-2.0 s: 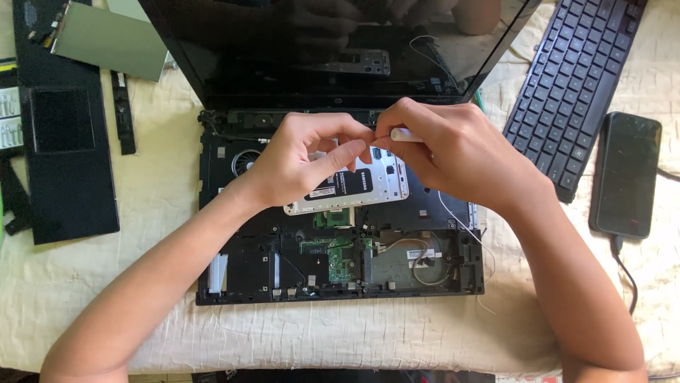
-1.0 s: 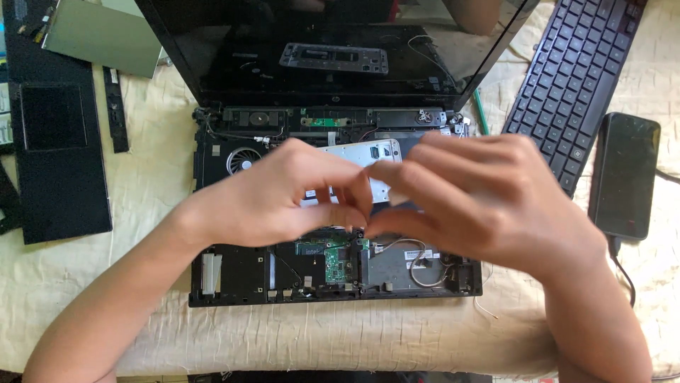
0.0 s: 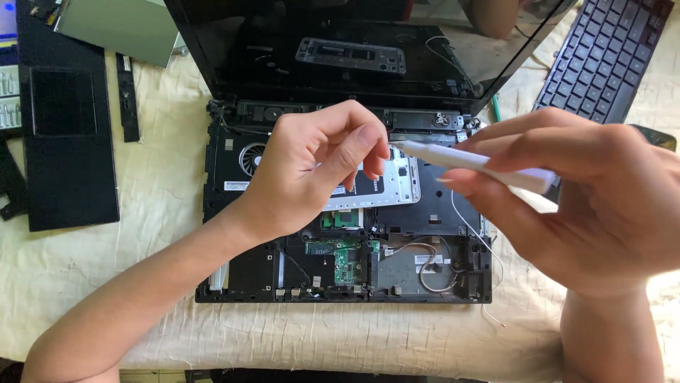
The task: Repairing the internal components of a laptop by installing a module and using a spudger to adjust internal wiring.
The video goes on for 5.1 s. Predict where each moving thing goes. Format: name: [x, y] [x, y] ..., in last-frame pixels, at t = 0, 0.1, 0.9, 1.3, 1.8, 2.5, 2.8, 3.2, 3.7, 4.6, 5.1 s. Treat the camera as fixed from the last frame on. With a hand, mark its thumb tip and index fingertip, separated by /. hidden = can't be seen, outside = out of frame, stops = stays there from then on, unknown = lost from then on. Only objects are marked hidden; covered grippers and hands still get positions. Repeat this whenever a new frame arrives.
white precision screwdriver: [473, 164] [470, 164] [462, 173] [468, 175] [466, 182] [464, 181] [460, 184] [467, 180] [461, 179] [452, 163] [442, 160]
left hand: [376, 135]/[384, 163] [374, 134]/[382, 164] [368, 146]/[375, 174] [370, 150]/[379, 174] [362, 151]/[372, 177] [364, 154]/[371, 179] [360, 152]/[368, 177] [367, 162]/[372, 175] [373, 162]/[368, 167] [393, 187]/[391, 164] [392, 201]/[389, 175]
right hand: [441, 169]/[504, 145] [449, 164]/[476, 146] [459, 182]/[480, 155] [467, 188]/[489, 158] [468, 196]/[487, 166] [465, 198]/[485, 166] [451, 197]/[467, 160] [450, 191]/[468, 149] [441, 190]/[456, 151] [422, 174]/[443, 172] [423, 169]/[435, 165]

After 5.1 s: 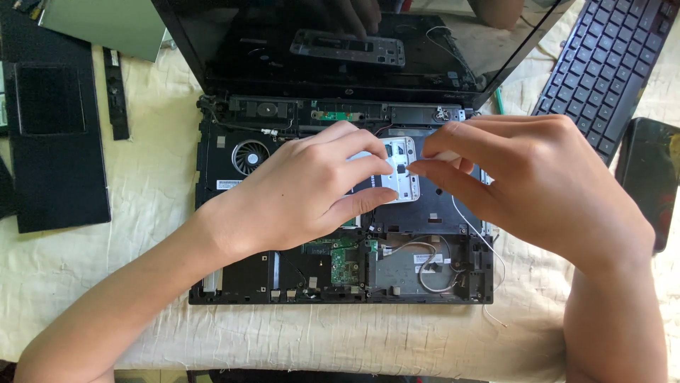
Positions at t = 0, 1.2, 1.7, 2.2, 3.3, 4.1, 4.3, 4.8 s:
white precision screwdriver: [442, 159] [418, 162] [400, 161] [402, 163] [403, 170] [404, 164] [405, 169] [402, 160]
left hand: [389, 201]/[387, 174] [377, 206]/[376, 197] [378, 205]/[373, 197] [375, 205]/[369, 198] [374, 203]/[370, 196] [377, 195]/[371, 190] [374, 198]/[377, 183] [378, 214]/[370, 188]
right hand: [422, 168]/[435, 164] [395, 172]/[419, 167] [395, 171]/[395, 160] [393, 167]/[396, 148] [388, 179]/[393, 170] [397, 165]/[407, 160] [400, 179]/[399, 175] [398, 175]/[394, 161]

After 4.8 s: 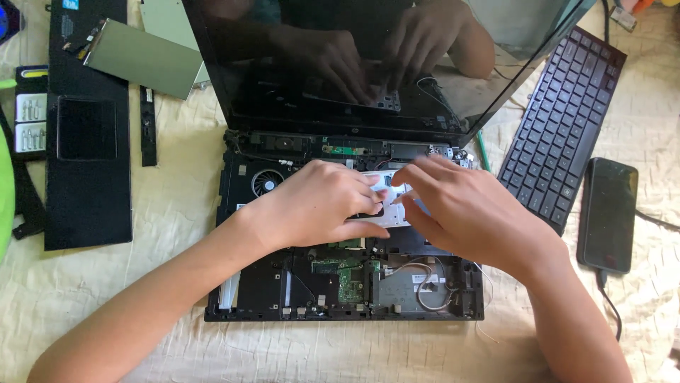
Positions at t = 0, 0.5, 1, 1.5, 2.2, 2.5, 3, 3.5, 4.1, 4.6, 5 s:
white precision screwdriver: [405, 189] [400, 186] [397, 190] [409, 197] [400, 200] [399, 200] [412, 189] [501, 135] [473, 137] [468, 149] [466, 145]
right hand: [402, 202]/[397, 190] [393, 196]/[404, 194] [402, 200]/[393, 191] [405, 208]/[412, 207] [413, 207]/[412, 213] [414, 204]/[420, 218] [422, 192]/[411, 190] [469, 143]/[476, 146] [459, 146]/[468, 163] [458, 158]/[456, 168] [450, 157]/[452, 154]

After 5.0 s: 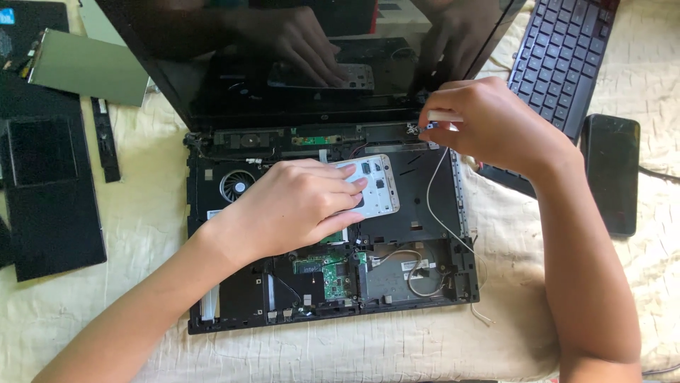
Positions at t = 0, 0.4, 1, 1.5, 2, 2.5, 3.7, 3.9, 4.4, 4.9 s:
white precision screwdriver: [443, 117] [438, 124] [445, 122] [441, 123] [433, 124] [434, 114] [425, 229] [437, 238] [473, 183] [376, 157]
left hand: [357, 220]/[364, 199] [357, 220]/[365, 198] [360, 220]/[363, 199] [359, 219]/[365, 196] [359, 219]/[364, 196] [357, 218]/[364, 197] [356, 195]/[342, 182] [342, 204]/[340, 196] [318, 214]/[327, 166] [320, 168]/[321, 155]
right hand: [428, 132]/[429, 129] [430, 133]/[427, 134] [433, 140]/[430, 126] [429, 133]/[425, 134] [430, 130]/[422, 135] [431, 123]/[428, 123] [394, 231]/[361, 197] [399, 239]/[367, 203] [427, 185]/[402, 167] [359, 172]/[360, 160]

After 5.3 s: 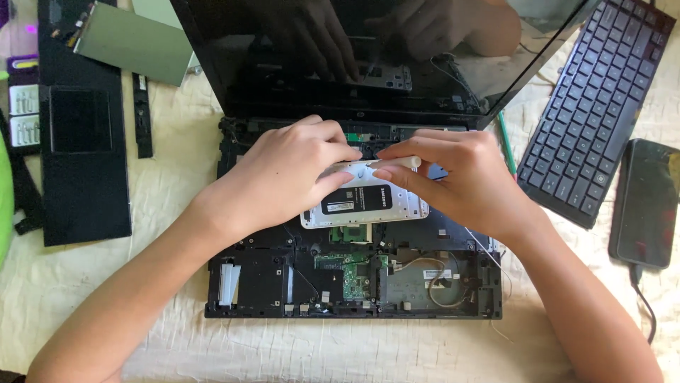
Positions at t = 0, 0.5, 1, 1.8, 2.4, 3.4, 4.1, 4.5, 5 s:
white precision screwdriver: [396, 163] [397, 162] [405, 161] [439, 159] [437, 178] [434, 180] [428, 164] [404, 154] [397, 155]
left hand: [348, 180]/[356, 157] [344, 186]/[358, 163] [352, 183]/[366, 154] [377, 181]/[375, 172] [379, 184]/[368, 176] [378, 183]/[364, 175] [366, 203]/[361, 153] [346, 184]/[350, 159] [347, 193]/[350, 169]
right hand: [381, 175]/[383, 163] [382, 174]/[384, 162] [386, 172]/[387, 161] [433, 156]/[424, 149] [418, 185]/[420, 170] [414, 187]/[416, 173] [398, 169]/[409, 164] [380, 158]/[393, 156] [377, 157]/[390, 156]

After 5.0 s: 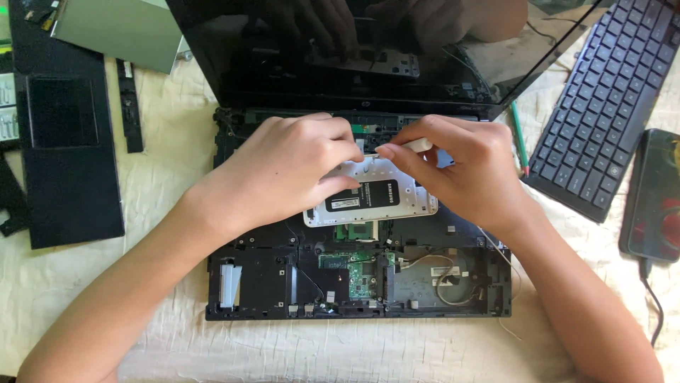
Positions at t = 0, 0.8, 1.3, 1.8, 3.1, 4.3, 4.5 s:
left hand: [352, 188]/[355, 163] [360, 183]/[352, 159] [363, 188]/[359, 156] [362, 187]/[363, 156] [361, 183]/[356, 154] [364, 193]/[370, 153] [364, 192]/[370, 152]
right hand: [385, 152]/[399, 150] [384, 150]/[410, 145] [397, 146]/[410, 146] [395, 148]/[409, 146] [397, 151]/[408, 145] [395, 140]/[410, 139] [394, 141]/[409, 140]

